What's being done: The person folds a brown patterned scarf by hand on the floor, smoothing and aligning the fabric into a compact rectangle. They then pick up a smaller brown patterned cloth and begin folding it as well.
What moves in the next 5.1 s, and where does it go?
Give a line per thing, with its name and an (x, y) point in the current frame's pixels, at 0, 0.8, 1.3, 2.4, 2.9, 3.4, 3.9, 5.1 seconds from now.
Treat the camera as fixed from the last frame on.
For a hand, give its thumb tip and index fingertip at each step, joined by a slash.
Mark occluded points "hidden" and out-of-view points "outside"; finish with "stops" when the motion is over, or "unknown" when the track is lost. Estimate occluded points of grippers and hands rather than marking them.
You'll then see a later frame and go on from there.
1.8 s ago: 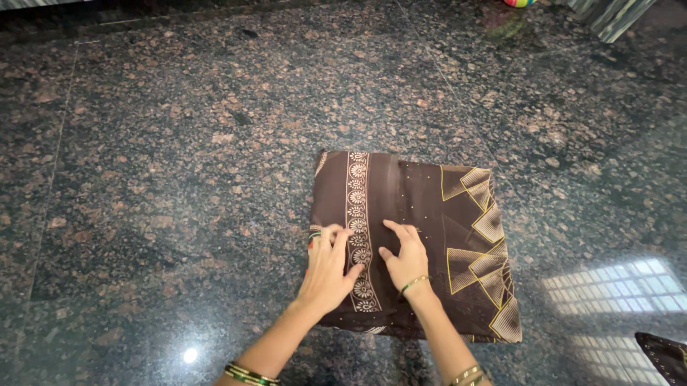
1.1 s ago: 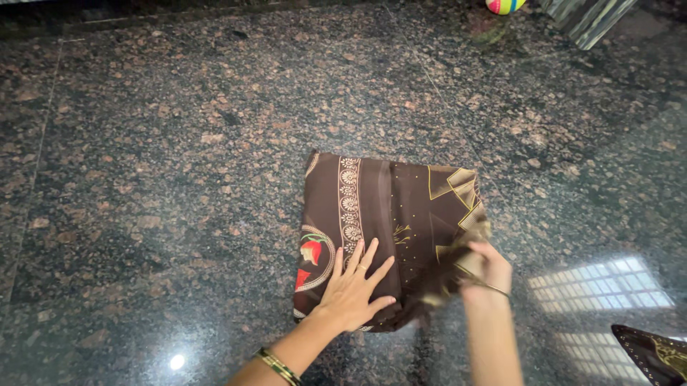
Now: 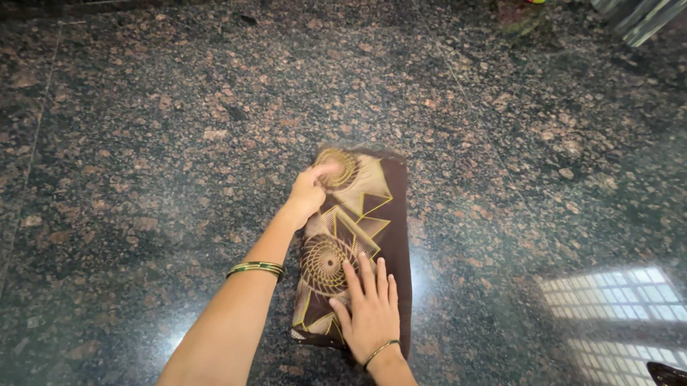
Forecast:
brown scarf with gold geometric pattern: (354, 244) (396, 248) (678, 315) outside stops
left hand: (323, 198)/(340, 166) (371, 250)/(348, 252) (537, 321)/(564, 296) outside outside unknown
right hand: (335, 298)/(350, 260) (435, 298)/(444, 293) (562, 352)/(605, 322) outside outside unknown

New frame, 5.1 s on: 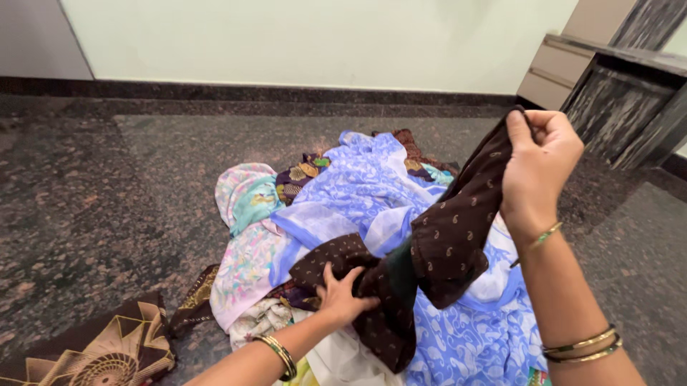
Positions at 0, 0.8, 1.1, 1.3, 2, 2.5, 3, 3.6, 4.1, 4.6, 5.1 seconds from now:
small dark brown paisley blouse: (424, 252) (424, 234) (420, 244) (417, 247) (364, 254) (324, 234) (348, 225) (357, 257) (337, 239) (297, 232) (302, 238)
left hand: (377, 303)/(361, 267) (254, 202)/(258, 211) (317, 265)/(286, 230) (292, 257)/(277, 255) (344, 236)/(349, 224) (325, 155)/(321, 158) (292, 126)/(280, 130) (366, 181)/(375, 180) (357, 180)/(366, 169) (313, 141)/(326, 142) (297, 156)/(309, 151)
right hand: (513, 109)/(518, 116) (519, 170)/(523, 175) (505, 177)/(509, 180) (510, 182)/(514, 185) (375, 249)/(371, 231) (380, 173)/(372, 149) (441, 148)/(452, 144) (377, 184)/(376, 174) (366, 186)/(372, 176) (353, 258)/(347, 240) (339, 268)/(345, 213)

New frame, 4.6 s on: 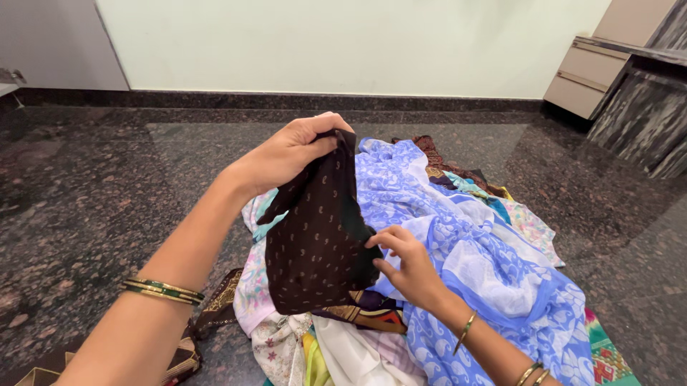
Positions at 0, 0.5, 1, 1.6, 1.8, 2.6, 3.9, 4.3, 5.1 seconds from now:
small dark brown paisley blouse: (320, 236) (325, 242) (325, 251) (320, 248) (324, 249) (337, 247) (402, 210) (338, 248) (240, 329)
left hand: (340, 144)/(353, 145) (323, 159)/(335, 154) (314, 161)/(327, 160) (310, 150)/(321, 148) (317, 158)/(331, 156) (325, 162)/(335, 158) (355, 161)/(354, 133) (284, 198)/(294, 192) (246, 251)/(242, 246)
right hand: (375, 264)/(370, 245) (361, 273)/(369, 218) (366, 295)/(370, 272) (375, 280)/(370, 256) (379, 284)/(364, 246) (397, 251)/(403, 241) (494, 171)/(478, 177) (397, 198)/(397, 197) (301, 280)/(303, 281)

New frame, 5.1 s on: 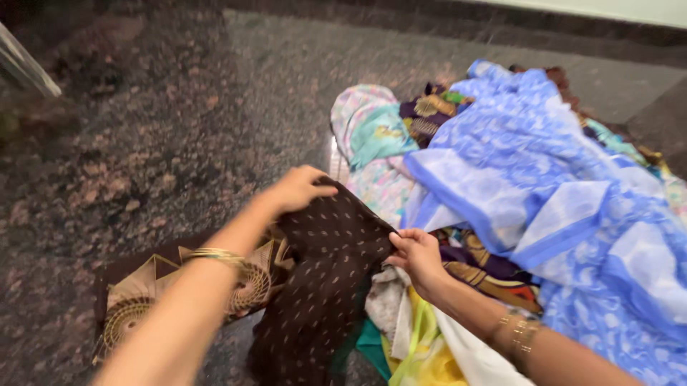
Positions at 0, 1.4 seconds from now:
small dark brown paisley blouse: (322, 273) (329, 334)
left hand: (339, 191)/(331, 181) (311, 320)/(323, 308)
right hand: (394, 234)/(395, 235) (353, 308)/(360, 286)

